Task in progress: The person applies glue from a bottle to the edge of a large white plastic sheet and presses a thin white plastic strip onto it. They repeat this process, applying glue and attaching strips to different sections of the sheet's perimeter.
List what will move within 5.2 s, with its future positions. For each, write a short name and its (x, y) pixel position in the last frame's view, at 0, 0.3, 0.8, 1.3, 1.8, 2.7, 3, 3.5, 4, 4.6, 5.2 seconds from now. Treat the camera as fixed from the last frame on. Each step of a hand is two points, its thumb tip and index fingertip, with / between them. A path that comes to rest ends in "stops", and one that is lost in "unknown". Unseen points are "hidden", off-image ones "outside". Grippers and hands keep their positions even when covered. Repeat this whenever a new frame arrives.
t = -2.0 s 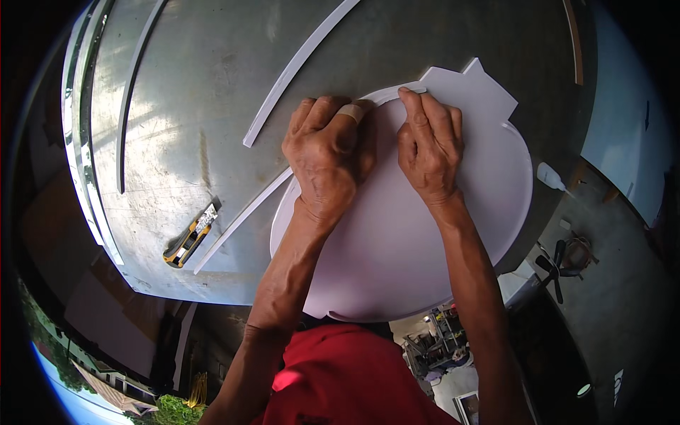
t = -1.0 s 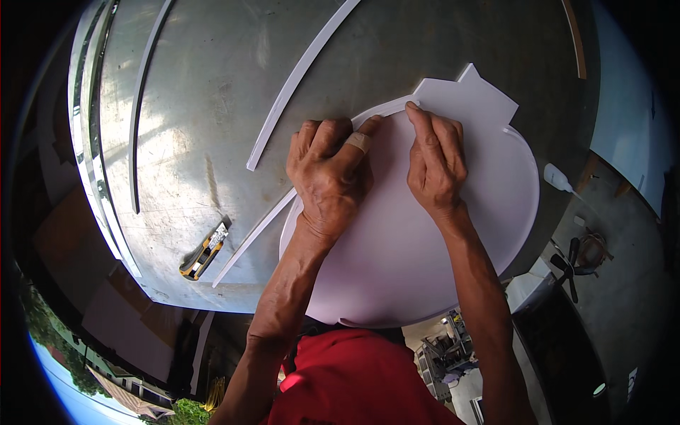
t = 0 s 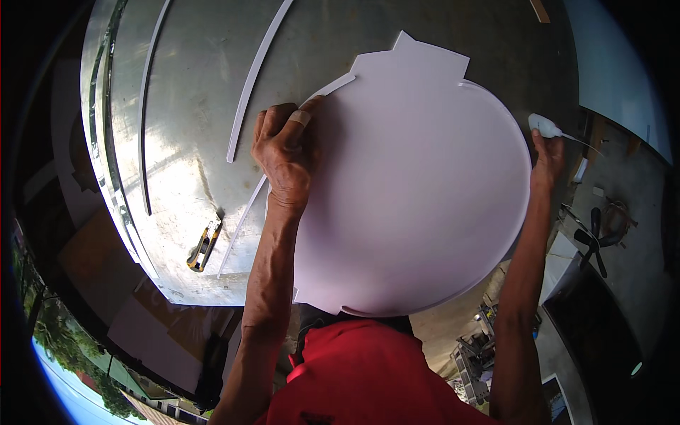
small glue bottle with long nozzle: (545, 126) (549, 127) (473, 155) (450, 142) (438, 126) (444, 123) (452, 123) (529, 137) (545, 109) stops
left hand: (306, 131)/(317, 97) (309, 127)/(315, 94) (308, 118)/(316, 95) (311, 123)/(318, 95) (311, 122)/(319, 95) (313, 121)/(319, 96) (310, 117)/(318, 94) (304, 125)/(314, 94) (314, 117)/(320, 97) (317, 123)/(321, 99) (311, 123)/(304, 105)
right hand: (535, 129)/(547, 122) (537, 125)/(542, 118) (477, 162)/(478, 136) (458, 140)/(454, 119) (447, 123)/(444, 105) (450, 121)/(451, 102) (460, 122)/(460, 103) (531, 152)/(526, 123) (533, 106)/(547, 107) (337, 88)/(365, 105) (340, 91)/(365, 99)

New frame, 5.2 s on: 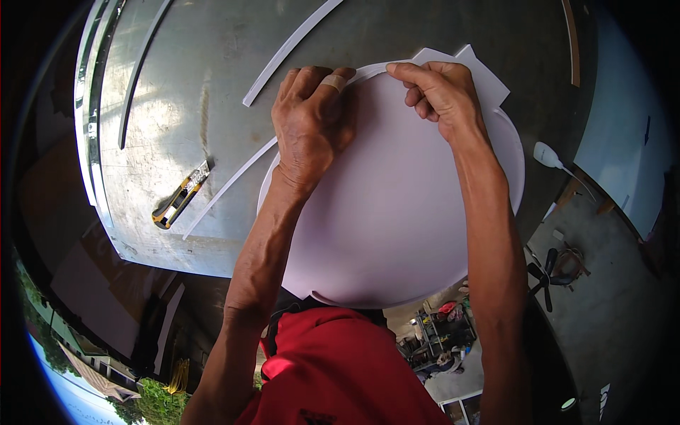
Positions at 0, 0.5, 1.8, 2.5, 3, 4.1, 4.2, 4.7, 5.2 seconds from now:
thin white plastic strip: (273, 141) (264, 154) (264, 148) (281, 157) (274, 146) (274, 151) (273, 151) (276, 157) (275, 157)
left hand: (347, 92)/(351, 71) (334, 104)/(335, 89) (348, 99)/(337, 90) (363, 96)/(347, 96) (357, 95)/(349, 90) (348, 104)/(344, 92) stops
right hand: (389, 71)/(407, 88) (392, 69)/(417, 91) (387, 80)/(382, 69) (386, 78)/(382, 67) (387, 79)/(378, 68) (380, 81)/(372, 71) stops

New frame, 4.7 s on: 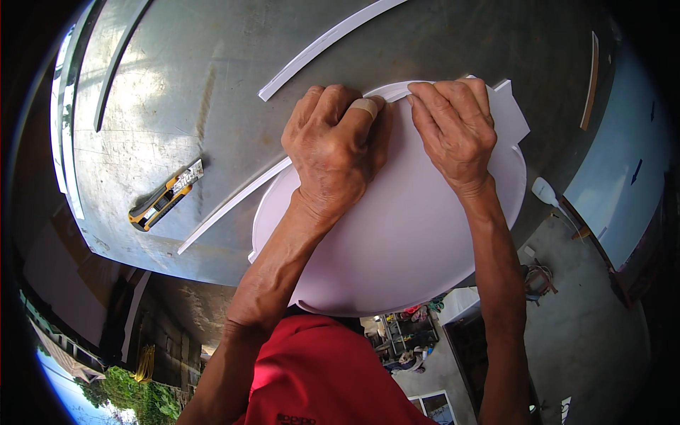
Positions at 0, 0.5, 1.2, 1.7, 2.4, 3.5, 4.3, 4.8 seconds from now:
thin white plastic strip: (287, 163) (284, 162) (293, 168) (277, 163) (288, 172) (285, 173) (280, 179) (280, 180)
left hand: (380, 110)/(377, 104) (376, 111)/(378, 100) (381, 109)/(380, 101) (367, 118)/(366, 107) stops
right hand: (416, 93)/(416, 84) (414, 96)/(413, 86) (411, 95)/(413, 86) (408, 98)/(405, 89) (405, 96)/(402, 85) (409, 118)/(418, 89) (405, 125)/(406, 92) (397, 105)/(395, 86)

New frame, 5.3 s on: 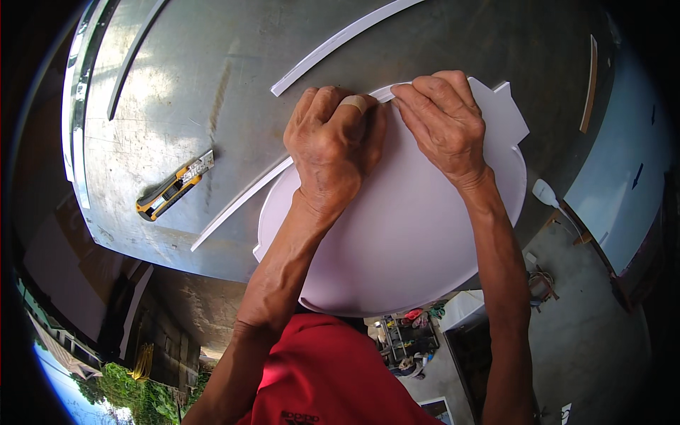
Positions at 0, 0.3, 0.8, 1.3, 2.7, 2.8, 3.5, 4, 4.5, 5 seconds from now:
thin white plastic strip: (289, 161) (295, 168) (276, 170) (282, 175) (290, 184) (289, 183) (284, 183) (285, 188) stops
left hand: (374, 111)/(370, 101) (378, 111)/(373, 104) (359, 119)/(356, 112) (363, 118)/(359, 111) (367, 118)/(364, 112) (365, 119)/(363, 111) (360, 123)/(355, 117) (365, 121)/(360, 112) (364, 119)/(361, 111) (369, 118)/(359, 116)
right hand: (401, 97)/(400, 89) (399, 98)/(399, 88) (394, 102)/(392, 90) (393, 98)/(395, 90) (391, 98)/(387, 91) (390, 99)/(386, 91) (384, 105)/(380, 97) (405, 120)/(400, 100) (405, 103)/(414, 87) (404, 100)/(412, 91)

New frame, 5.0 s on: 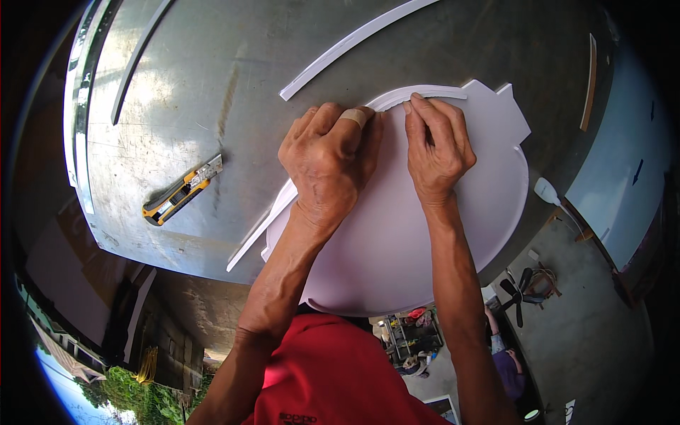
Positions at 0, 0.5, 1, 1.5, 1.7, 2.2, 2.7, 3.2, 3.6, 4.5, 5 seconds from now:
small glue bottle with long nozzle: (546, 191) (546, 191) (546, 191) (546, 191) (546, 191) (546, 191) (546, 191) (546, 191) (502, 193) (481, 158) (486, 160)
thin white plastic strip: (291, 192) (294, 193) (296, 190) (292, 192) (293, 192) (288, 193) (275, 180) (273, 180) (279, 177) stops
left hand: (375, 121)/(365, 119) (375, 119)/(366, 114) (374, 122)/(370, 107) (372, 122)/(365, 114) (370, 120)/(362, 112) (365, 103)/(354, 94) (354, 89)/(339, 79) (359, 88)/(343, 79) (364, 92)/(350, 82) (362, 92)/(353, 84) (369, 93)/(352, 82)
right hand: (409, 102)/(417, 94) (407, 102)/(414, 95) (412, 109)/(415, 93) (416, 114)/(415, 99) (415, 112)/(415, 96) (517, 184)/(531, 189) (529, 178)/(543, 175) (540, 189)/(543, 176) (500, 197)/(505, 173) (483, 157)/(480, 131) (489, 156)/(485, 131)

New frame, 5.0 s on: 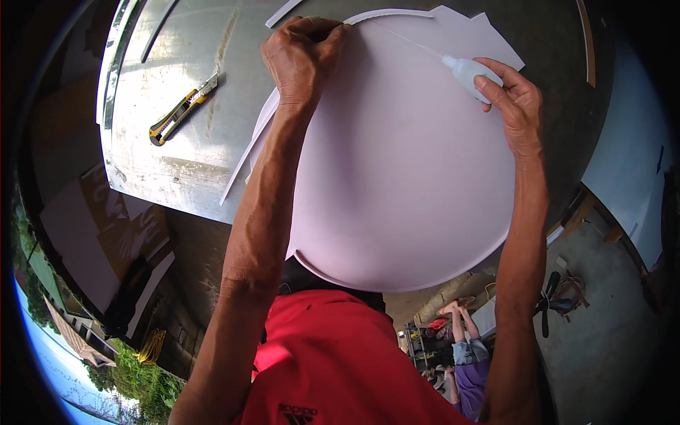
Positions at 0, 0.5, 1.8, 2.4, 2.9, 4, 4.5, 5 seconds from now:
small glue bottle with long nozzle: (473, 78) (472, 77) (496, 86) (465, 87) (467, 79) (563, 143) (561, 156) (561, 156)
right hand: (477, 76)/(473, 62) (477, 75)/(472, 60) (503, 84)/(497, 71) (472, 86)/(466, 70) (473, 77)/(469, 63) (555, 142)/(563, 135) (547, 154)/(557, 160) (396, 24)/(398, 55)

